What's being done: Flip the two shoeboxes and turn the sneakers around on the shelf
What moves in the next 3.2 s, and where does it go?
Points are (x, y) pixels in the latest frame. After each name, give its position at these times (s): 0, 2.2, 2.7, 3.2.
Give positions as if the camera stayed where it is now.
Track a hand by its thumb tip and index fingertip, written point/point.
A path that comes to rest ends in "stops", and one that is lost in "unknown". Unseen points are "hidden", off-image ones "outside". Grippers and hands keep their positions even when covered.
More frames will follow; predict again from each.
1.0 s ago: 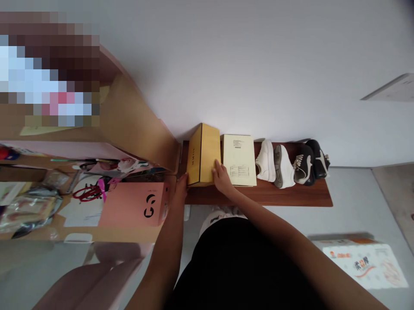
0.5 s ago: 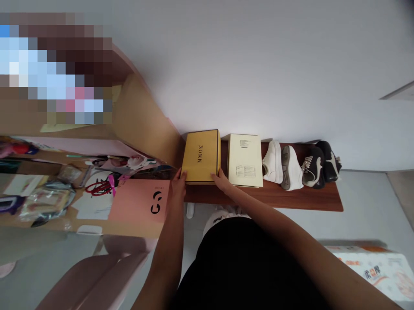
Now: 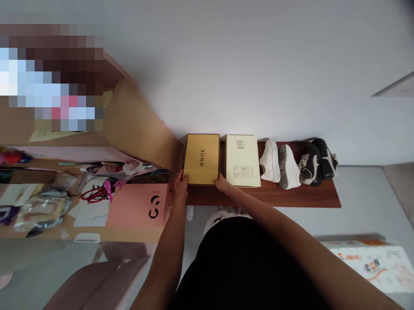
cream shoebox: (243, 160) (242, 158) (244, 158) (251, 157)
left hand: (187, 175)/(183, 170) (235, 175)/(229, 177) (245, 178)/(234, 174) (235, 176)/(237, 179)

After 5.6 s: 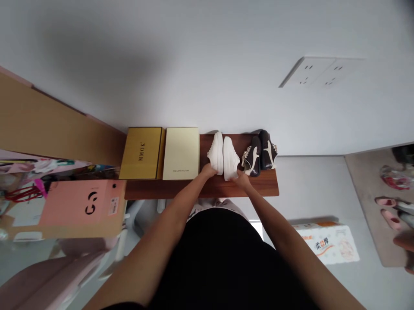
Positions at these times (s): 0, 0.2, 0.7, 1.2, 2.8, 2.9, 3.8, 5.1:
left hand: (219, 174)/(218, 168) (218, 174)/(215, 168) (216, 170)/(216, 167) (218, 166)/(216, 165) (252, 166)/(253, 164) (252, 164)/(253, 164) (145, 183)/(148, 186) (149, 187)/(152, 186)
right hand: (229, 179)/(232, 175) (230, 178)/(233, 175) (229, 174)/(231, 170) (226, 171)/(227, 170) (262, 169)/(260, 165) (262, 168)/(260, 163) (201, 186)/(200, 190) (176, 189)/(171, 186)

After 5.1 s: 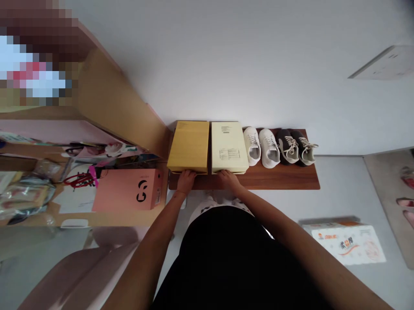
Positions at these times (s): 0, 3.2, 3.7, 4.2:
white sneaker: (269, 148) (275, 156) (273, 159) (273, 159)
black sneaker with white stripe: (305, 148) (310, 142) (305, 144) (305, 144)
left hand: (195, 176)/(196, 176) (283, 163)/(280, 162) (223, 166)/(213, 159) (223, 169)/(215, 159)
right hand: (222, 178)/(216, 175) (314, 160)/(316, 158) (240, 165)/(242, 159) (239, 164)/(248, 156)

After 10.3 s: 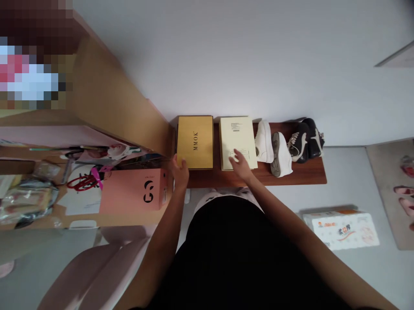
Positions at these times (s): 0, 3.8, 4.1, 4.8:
left hand: (184, 159)/(177, 155) (223, 166)/(221, 164) (225, 168)/(220, 164) (221, 161)/(218, 157)
right hand: (229, 158)/(234, 150) (260, 158)/(250, 159) (248, 161)/(245, 160) (245, 154)/(244, 152)

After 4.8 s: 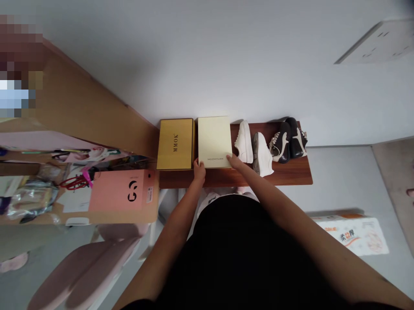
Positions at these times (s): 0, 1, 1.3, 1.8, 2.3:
white sneaker: (262, 155) (260, 154) (264, 152) (262, 141) (258, 139)
left hand: (201, 162)/(199, 158) (248, 162)/(237, 152) (250, 159)/(244, 152) (252, 154)/(251, 151) (251, 152)/(251, 151)
right hand: (224, 155)/(225, 153) (262, 176)/(265, 172) (264, 174)/(267, 172) (259, 164)/(259, 161) (256, 159)/(255, 157)

